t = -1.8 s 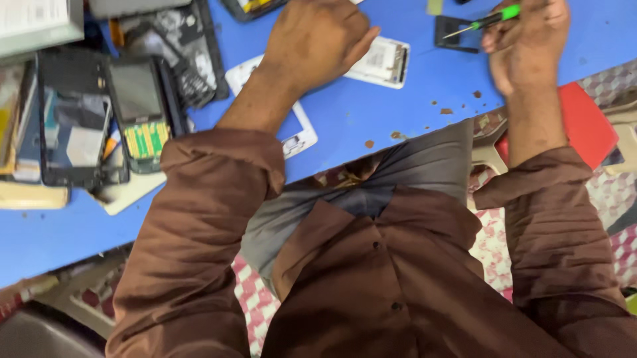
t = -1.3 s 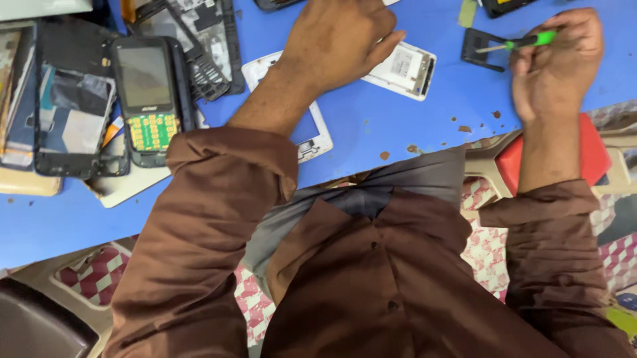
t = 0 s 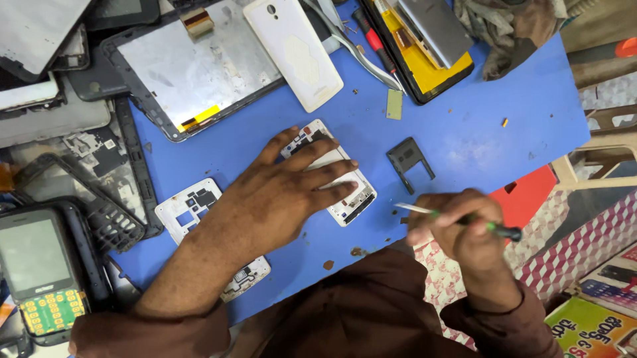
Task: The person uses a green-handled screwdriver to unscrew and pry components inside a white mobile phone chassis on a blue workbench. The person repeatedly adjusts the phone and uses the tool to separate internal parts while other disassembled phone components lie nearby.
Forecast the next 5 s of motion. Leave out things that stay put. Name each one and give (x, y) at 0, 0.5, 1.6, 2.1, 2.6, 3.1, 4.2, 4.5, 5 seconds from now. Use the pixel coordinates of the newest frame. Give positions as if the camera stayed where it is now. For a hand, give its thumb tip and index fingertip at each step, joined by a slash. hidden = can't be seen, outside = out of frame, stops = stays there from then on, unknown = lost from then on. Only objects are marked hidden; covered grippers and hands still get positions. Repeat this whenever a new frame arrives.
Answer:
green-handled screwdriver: (464, 221) (451, 210) (424, 224) (418, 224) (416, 223) (417, 228) (414, 222) stops
white phone chassis with battery: (328, 173) (330, 172) (335, 164) (331, 158) (330, 157) (332, 160) stops
left hand: (318, 200)/(352, 189) (334, 213)/(347, 169) (340, 207)/(348, 163) (334, 200)/(346, 154) (338, 197)/(346, 159) (337, 201)/(346, 161) stops
right hand: (481, 229)/(443, 225) (421, 201)/(416, 186) (391, 215)/(392, 205) (385, 212)/(386, 203) (381, 213)/(383, 202) (377, 218)/(380, 206) (376, 214)/(377, 200) stops

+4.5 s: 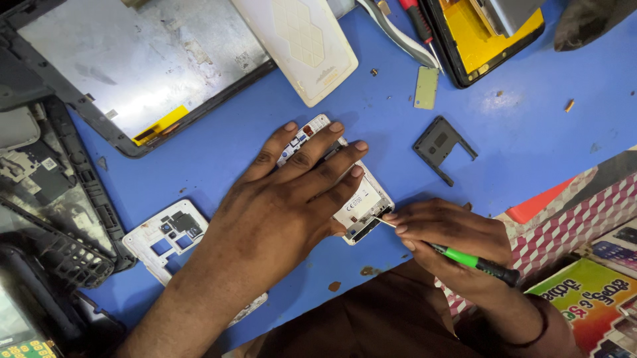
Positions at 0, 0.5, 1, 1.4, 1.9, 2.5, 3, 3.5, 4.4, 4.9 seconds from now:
green-handled screwdriver: (450, 254) (447, 257) (447, 255) (446, 257) (443, 258) (451, 255) (449, 255) (451, 256) (443, 268) (455, 263)
right hand: (402, 236)/(402, 227) (398, 238)/(399, 226) (399, 241)/(398, 227) (397, 239)/(397, 228) (396, 242)/(396, 229) (402, 239)/(399, 227) (400, 244)/(398, 230) (401, 241)/(401, 231) (390, 247)/(395, 236) (404, 244)/(408, 230)

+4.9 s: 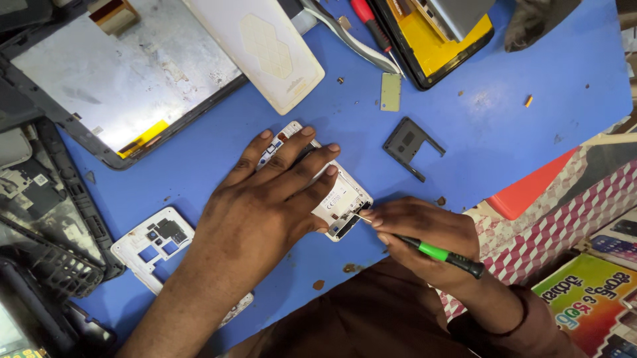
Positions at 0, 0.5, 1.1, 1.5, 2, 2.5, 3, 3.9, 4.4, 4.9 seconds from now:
green-handled screwdriver: (423, 248) (421, 245) (443, 227) (428, 223) (435, 218) (431, 227) (428, 230) (427, 231) (425, 235) (433, 233)
left hand: (325, 234)/(330, 179) (331, 228)/(328, 170) (342, 232)/(328, 165) (340, 228)/(334, 166) (340, 226)/(349, 171) (340, 218)/(348, 173) (342, 217)/(348, 174) (342, 221)/(350, 175) (345, 219)/(353, 177) (346, 226)/(355, 183)
right hand: (377, 235)/(377, 220) (374, 234)/(380, 221) (407, 221)/(402, 206) (395, 223)/(394, 205) (393, 214)/(395, 202) (389, 211)/(388, 201) (384, 213)/(380, 205) (383, 213)/(380, 205) (384, 215)/(378, 207) (390, 219)/(385, 209)

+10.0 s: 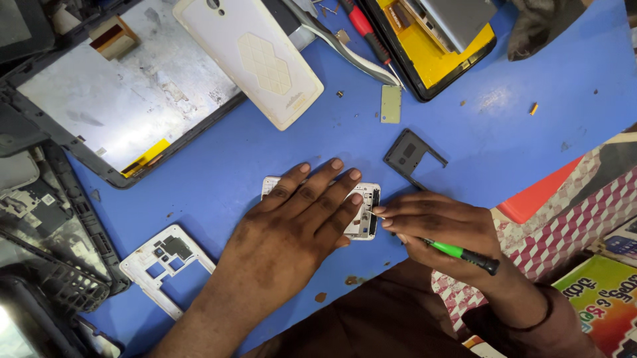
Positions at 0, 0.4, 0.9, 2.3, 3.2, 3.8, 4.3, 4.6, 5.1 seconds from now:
green-handled screwdriver: (438, 246) (432, 250) (432, 251) (435, 241) (441, 227) (437, 236) stops
left hand: (348, 243)/(353, 199) (345, 239)/(352, 193) (345, 236)/(350, 193) (344, 231)/(350, 190) (342, 243)/(346, 191) (345, 242)/(350, 191) (345, 234)/(350, 189) stops
right hand: (393, 232)/(389, 222) (389, 236)/(381, 225) (386, 233)/(381, 223) (383, 226)/(383, 215) (398, 230)/(399, 211) (387, 226)/(391, 214) (383, 222)/(386, 214) (386, 227)/(386, 215) (382, 220)/(384, 212)

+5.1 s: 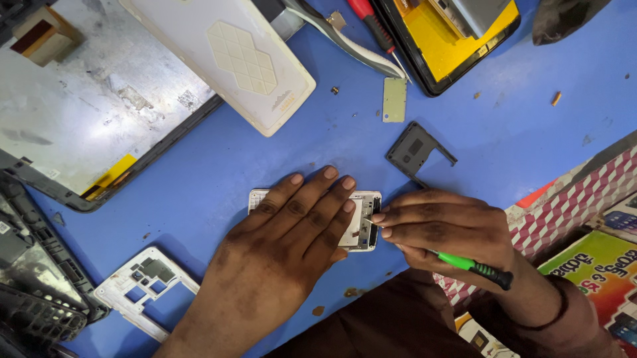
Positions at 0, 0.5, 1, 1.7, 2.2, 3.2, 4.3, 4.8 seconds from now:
green-handled screwdriver: (444, 257) (444, 262) (442, 263) (445, 257) (443, 264) (452, 253) (512, 327) (513, 326)
white phone chassis with battery: (315, 220) (314, 223) (312, 224) (312, 223) (312, 221) (314, 221) (343, 279) (343, 279)
left hand: (345, 256)/(347, 207) (341, 258)/(345, 208) (341, 258)/(345, 208) (340, 258)/(344, 211) (340, 255)/(343, 207) (344, 257)/(346, 208) outside outside
right hand: (384, 234)/(386, 227) (391, 245)/(386, 236) (382, 244)/(381, 233) (390, 240)/(388, 231) (387, 250)/(381, 240) (392, 249)/(394, 229) (487, 323)/(449, 288) (495, 343)/(474, 314)

